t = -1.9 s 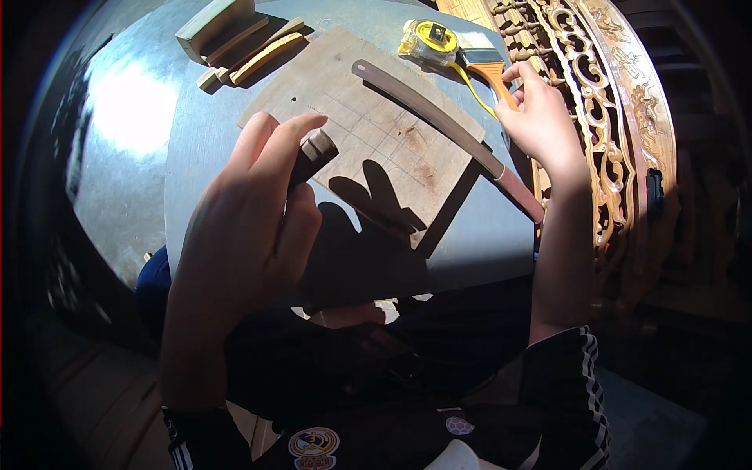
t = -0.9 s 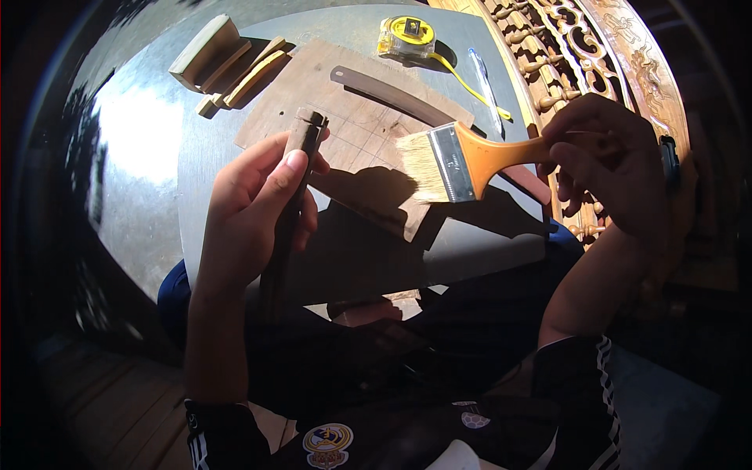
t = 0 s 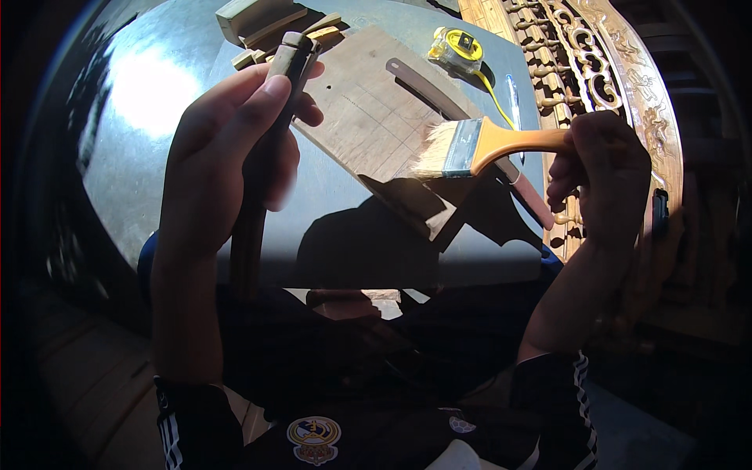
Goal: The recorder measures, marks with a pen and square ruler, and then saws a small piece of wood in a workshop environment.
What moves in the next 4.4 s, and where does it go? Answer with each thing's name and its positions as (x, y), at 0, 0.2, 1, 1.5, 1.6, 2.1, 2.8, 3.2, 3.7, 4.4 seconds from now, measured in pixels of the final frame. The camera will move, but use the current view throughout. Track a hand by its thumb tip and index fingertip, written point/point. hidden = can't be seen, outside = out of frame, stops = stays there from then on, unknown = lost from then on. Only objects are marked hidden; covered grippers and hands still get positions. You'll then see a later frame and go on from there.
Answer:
dark notched wooden stick: (261, 159) (269, 156) (254, 161) (233, 168) (215, 177) (208, 171) (224, 157) (231, 157) (232, 155) (243, 164)
paintbrush with orange handle: (488, 143) (480, 114) (515, 142) (395, 20) (429, 8) (407, 90) (355, 78) (552, 184) (414, 24) (454, 67)
left hand: (281, 68)/(313, 70) (286, 69)/(317, 70) (269, 58)/(308, 60) (233, 52)/(285, 70) (204, 54)/(258, 84) (186, 35)/(240, 67) (220, 45)/(261, 68) (222, 53)/(261, 64) (237, 66)/(271, 70) (251, 79)/(283, 107)
right hand: (569, 121)/(565, 129) (566, 101)/(556, 110) (601, 114)/(585, 126) outside/(472, 1) outside/(503, 8) (489, 75)/(482, 82) (455, 60)/(454, 60) (622, 184)/(608, 192) outside/(484, 12) (518, 5)/(516, 50)

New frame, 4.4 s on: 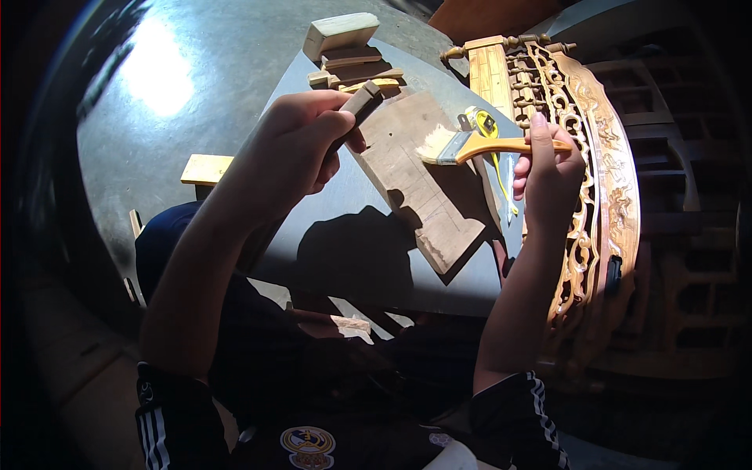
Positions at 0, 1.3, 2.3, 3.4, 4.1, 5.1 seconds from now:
dark notched wooden stick: (308, 176) (350, 165) (346, 194) (338, 191) (331, 194) (341, 191)
hand saw blade with reddish handle: (490, 206) (490, 206) (490, 206) (491, 198) (489, 193) (550, 215)
paintbrush with orange handle: (476, 145) (520, 152) (517, 192) (507, 196) stops
left hand: (346, 110)/(353, 140) (368, 152)/(372, 167) (438, 195)/(449, 166) (420, 187)/(430, 173) (421, 188)/(424, 175) (479, 286)/(470, 252)
right hand: (535, 112)/(522, 142) (561, 179)/(548, 191) (549, 216)/(541, 212) (486, 227)/(491, 219) (488, 248)/(497, 230) (497, 251)/(502, 237)

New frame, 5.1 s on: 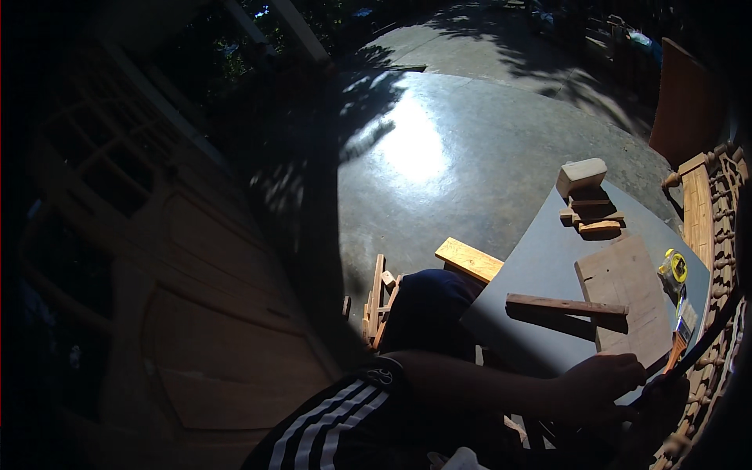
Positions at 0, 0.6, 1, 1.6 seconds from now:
hand saw blade with reddish handle: (693, 352) (690, 388) (658, 418) (697, 405)
left hand: (627, 416)/(635, 385) (619, 407)/(627, 394) (615, 406)/(626, 399) (614, 393)/(629, 383)
right hand: (655, 392)/(664, 380) (653, 388)/(656, 384) (624, 401)/(640, 394) (623, 393)/(640, 381)

